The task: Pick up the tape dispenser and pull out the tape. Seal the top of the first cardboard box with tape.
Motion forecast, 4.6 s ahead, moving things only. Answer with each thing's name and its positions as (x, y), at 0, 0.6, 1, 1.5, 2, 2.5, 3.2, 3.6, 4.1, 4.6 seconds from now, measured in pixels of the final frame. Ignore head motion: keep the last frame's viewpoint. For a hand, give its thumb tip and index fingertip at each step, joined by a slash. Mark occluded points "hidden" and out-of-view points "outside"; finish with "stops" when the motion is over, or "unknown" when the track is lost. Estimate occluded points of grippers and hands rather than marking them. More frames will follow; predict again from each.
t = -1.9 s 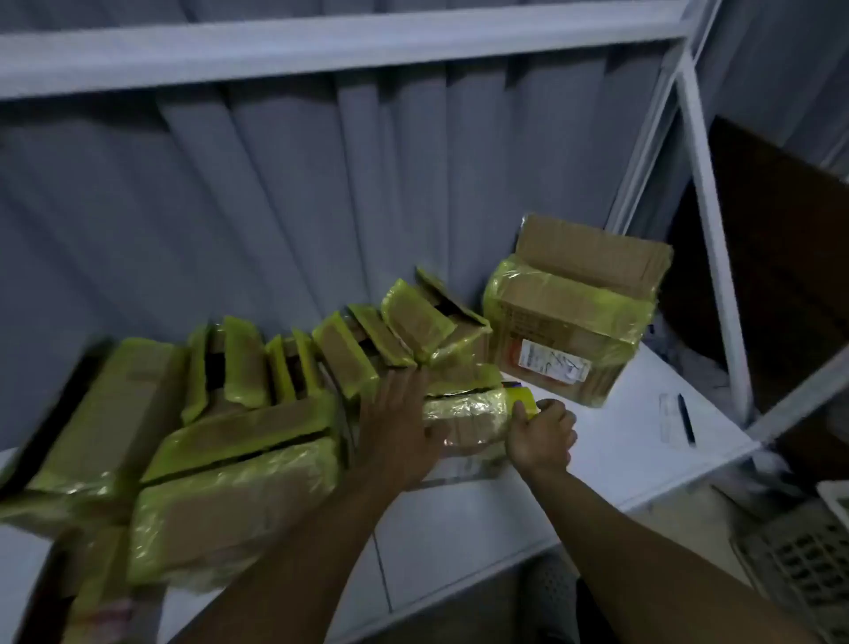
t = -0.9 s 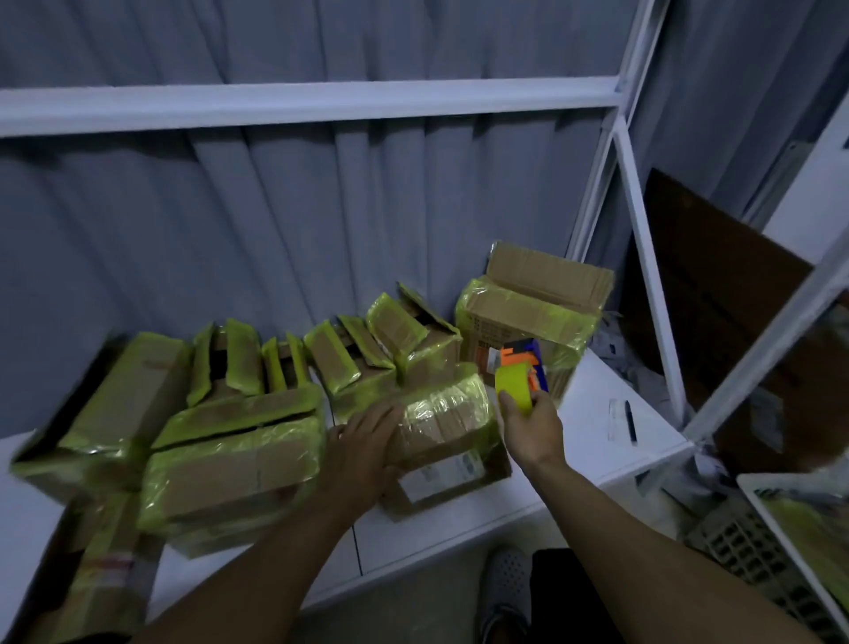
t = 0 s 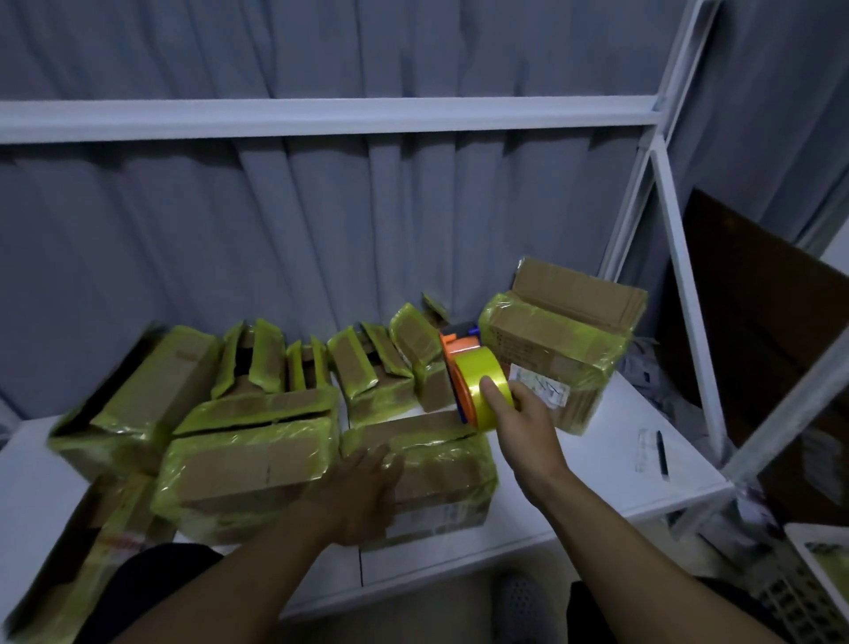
blue and orange tape dispenser: (475, 380) (414, 379) (381, 403) (400, 417) (430, 391) (443, 417) (460, 433) (457, 428) (460, 436) (479, 425)
small yellow-taped cardboard box with white label: (422, 478) (410, 485) (410, 485) (410, 485) (443, 473) (449, 474) (459, 463) stops
left hand: (392, 512)/(402, 450) (398, 388)/(387, 376) (369, 423)/(358, 375) (375, 451)/(362, 402) (417, 489)/(401, 439) (411, 484)/(394, 438) (385, 389)/(403, 412) (382, 413)/(392, 418) (396, 428)/(405, 436) (359, 431)/(362, 440)
right hand: (486, 377)/(477, 391) (400, 432)/(407, 408) (423, 351)/(425, 344) (404, 374)/(400, 406) (427, 368)/(454, 399) (433, 396)/(459, 423) (451, 408)/(472, 431) (452, 408)/(472, 430) (457, 415)/(478, 438) (465, 408)/(491, 424)

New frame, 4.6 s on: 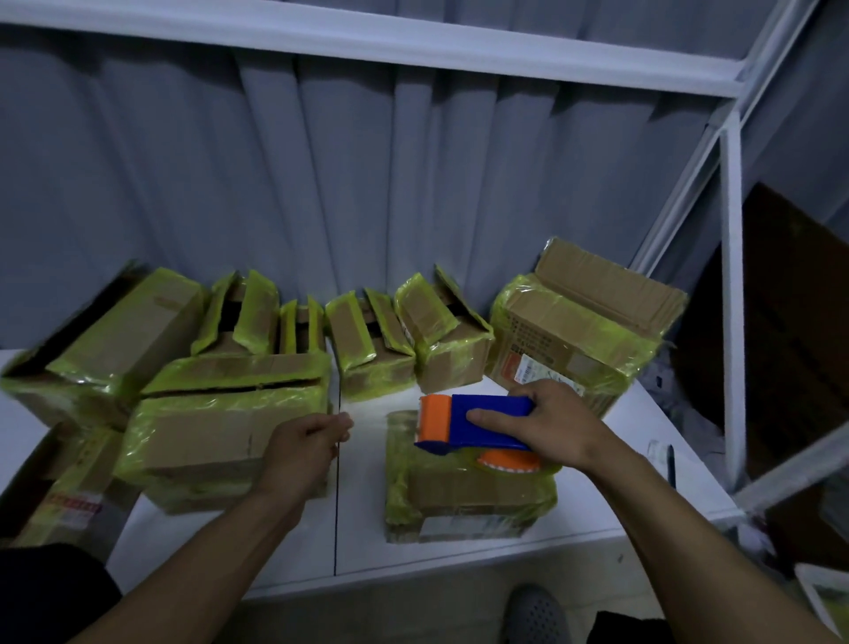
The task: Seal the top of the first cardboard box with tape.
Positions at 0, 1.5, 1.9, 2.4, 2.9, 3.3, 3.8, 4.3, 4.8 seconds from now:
blue and orange tape dispenser: (487, 429) (480, 435) (477, 437) (482, 439) (483, 439) (448, 480) (481, 473) (456, 479) (457, 484)
small yellow-taped cardboard box with white label: (467, 483) (467, 483) (467, 483) (467, 483) (484, 472) (452, 524) (445, 529) (432, 532) (438, 529)
left hand: (348, 415)/(351, 426) (379, 454)/(382, 466) (405, 453)/(393, 471) (436, 482)/(403, 407) (430, 490)/(423, 421) (386, 551)/(374, 458) (381, 547)/(374, 458) (392, 532)/(384, 460) (406, 550)/(377, 476)
right hand: (474, 409)/(500, 426) (448, 423)/(487, 425) (445, 424)/(487, 427) (455, 421)/(485, 416) (474, 425)/(486, 430) (436, 471)/(458, 473) (467, 460)/(496, 464) (430, 456)/(480, 471) (442, 464)/(478, 476)

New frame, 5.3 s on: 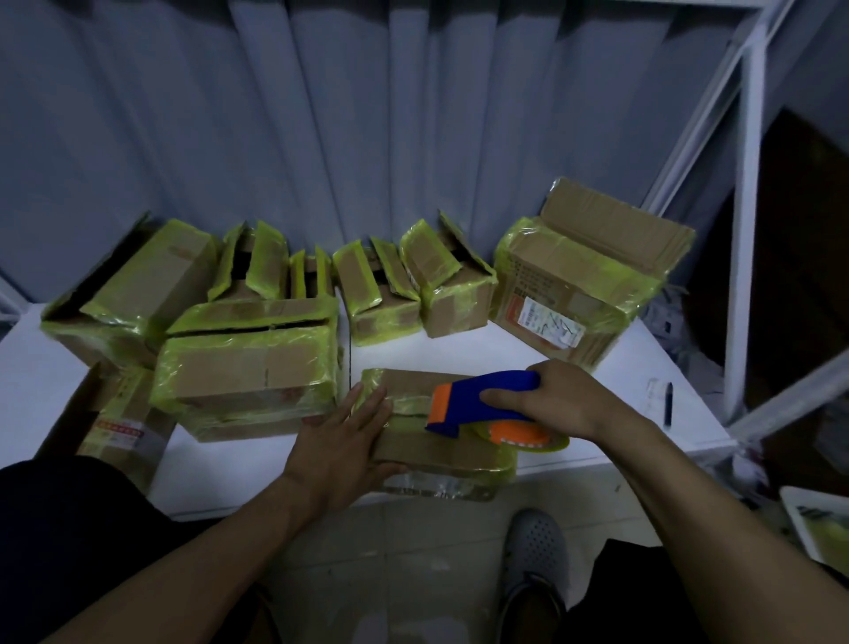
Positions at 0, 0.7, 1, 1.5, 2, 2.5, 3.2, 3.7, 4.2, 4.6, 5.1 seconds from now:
blue and orange tape dispenser: (495, 409) (491, 405) (501, 400) (522, 415) (510, 411) (537, 432) (526, 442) (560, 482) (572, 493) (577, 515) (538, 489)
small yellow-taped cardboard box with white label: (435, 436) (437, 418) (434, 416) (434, 408) (431, 391) (434, 391) (430, 388) stops
left hand: (408, 459)/(384, 405) (433, 453)/(425, 384) (431, 448)/(420, 386) (422, 433)/(421, 373) (457, 443)/(453, 368) (447, 437)/(451, 368) (471, 443)/(466, 375) (470, 453)/(465, 377) (479, 424)/(469, 377) (514, 420)/(468, 380) (495, 424)/(471, 381)
right hand: (480, 387)/(521, 409) (470, 375)/(510, 398) (487, 369)/(523, 395) (506, 385)/(543, 408) (496, 388)/(524, 410) (526, 406)/(551, 437) (500, 413)/(539, 441) (534, 454)/(564, 484) (550, 458)/(576, 493) (546, 473)/(570, 507) (506, 452)/(537, 484)

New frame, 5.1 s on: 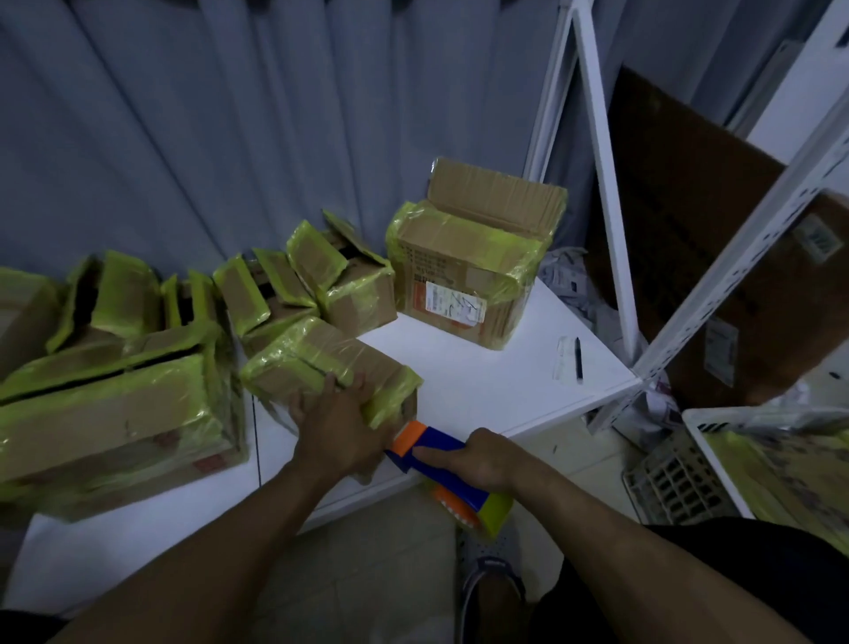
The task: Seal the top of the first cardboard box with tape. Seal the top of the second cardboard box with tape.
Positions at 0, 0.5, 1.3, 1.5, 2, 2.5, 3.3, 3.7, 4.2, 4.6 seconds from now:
blue and orange tape dispenser: (454, 475) (441, 474) (435, 471) (435, 465) (455, 454) (451, 445) (309, 486) (298, 494) (297, 497) (307, 485)
small yellow-taped cardboard box with white label: (330, 390) (331, 391) (331, 389) (330, 388) (330, 389) (305, 392) (299, 386) stops
left hand: (400, 418)/(374, 379) (394, 406)/(366, 374) (375, 394)/(367, 371) (377, 399)/(370, 374) (392, 422)/(363, 368) (328, 441)/(328, 388) (209, 465)/(242, 450) (216, 471)/(230, 462) (221, 473)/(237, 470) (197, 463)/(208, 461)
right hand: (414, 446)/(455, 469) (408, 442)/(442, 461) (406, 443)/(441, 464) (404, 444)/(444, 459) (429, 434)/(466, 462) (433, 428)/(465, 460) (305, 494)/(330, 495) (288, 503)/(321, 500) (279, 502)/(320, 501) (290, 493)/(327, 484)

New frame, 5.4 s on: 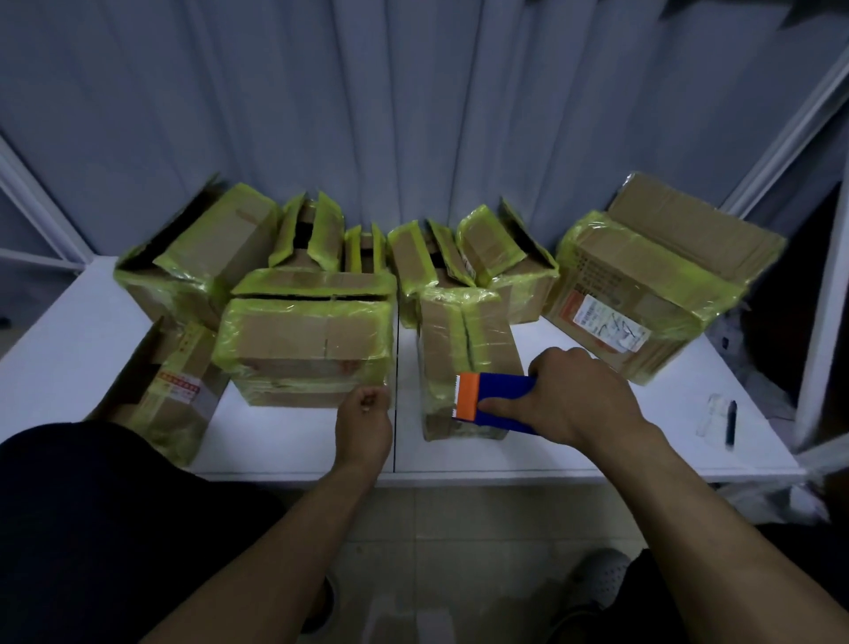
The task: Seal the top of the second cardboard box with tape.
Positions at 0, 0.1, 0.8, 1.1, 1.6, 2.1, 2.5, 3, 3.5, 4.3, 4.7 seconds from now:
blue and orange tape dispenser: (507, 402) (506, 403) (506, 403) (512, 402) (518, 405) (515, 422) (506, 438) (529, 446) (523, 443) (533, 460) (532, 457)
small yellow-taped cardboard box with white label: (468, 359) (468, 359) (468, 359) (478, 355) (481, 355) (474, 368) (461, 381) (470, 389) stops
left hand: (382, 389)/(388, 390) (385, 390)/(390, 394) (417, 390)/(422, 391) (437, 391)/(454, 388) (448, 402)/(453, 375) (437, 419)/(450, 399) (438, 440)/(445, 410) (428, 432)/(437, 412) (447, 443)/(452, 414) (429, 432)/(440, 412) (450, 444)/(466, 423)
right hand: (479, 402)/(540, 394) (477, 404)/(534, 387) (476, 408)/(533, 391) (479, 406)/(536, 393) (488, 403)/(539, 392) (477, 425)/(543, 416) (479, 443)/(527, 421) (501, 454)/(555, 433) (493, 448)/(543, 423) (504, 465)/(554, 446) (500, 464)/(555, 446)

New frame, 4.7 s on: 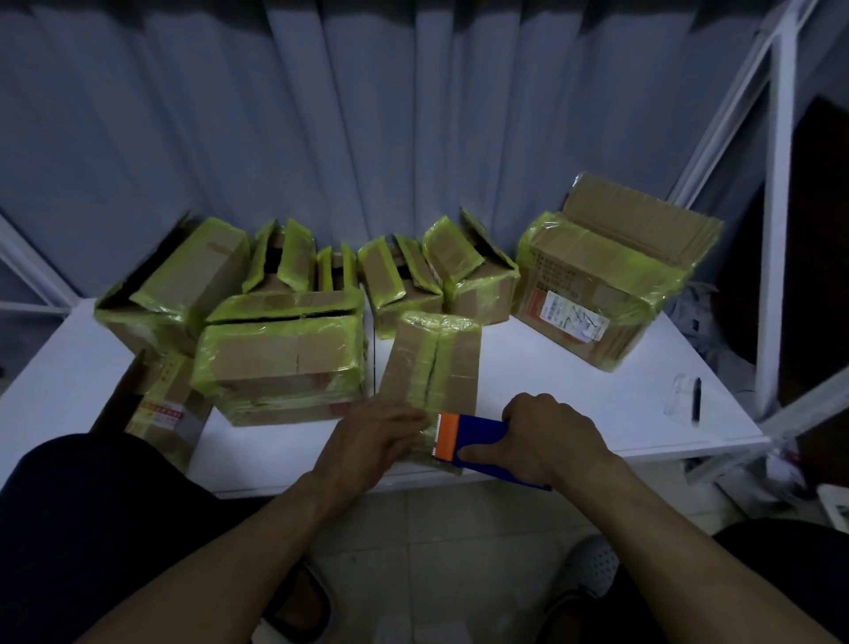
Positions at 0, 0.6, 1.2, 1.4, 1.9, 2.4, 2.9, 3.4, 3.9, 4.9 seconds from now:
blue and orange tape dispenser: (487, 445) (510, 447) (504, 449) (507, 455) (543, 468) (516, 455) (496, 449) (519, 447) (538, 414) (536, 411)
small yellow-taped cardboard box with white label: (428, 386) (425, 387) (425, 385) (426, 381) (434, 385) (432, 381) (426, 380) (425, 384) (447, 392) (460, 380)
left hand: (417, 442)/(430, 421) (405, 429)/(418, 419) (428, 440)/(443, 423) (424, 436)/(443, 419) (431, 425)/(439, 421) (430, 430)/(441, 418) (421, 440)/(411, 434) (440, 443)/(436, 426) (455, 460)/(457, 442) (450, 440)/(456, 379)
right hand: (456, 454)/(510, 433) (480, 454)/(532, 438) (473, 454)/(523, 436) (479, 458)/(522, 441) (513, 470)/(557, 464) (486, 450)/(530, 445) (470, 443)/(522, 439) (501, 442)/(540, 432) (519, 407)/(569, 434) (521, 408)/(560, 431)

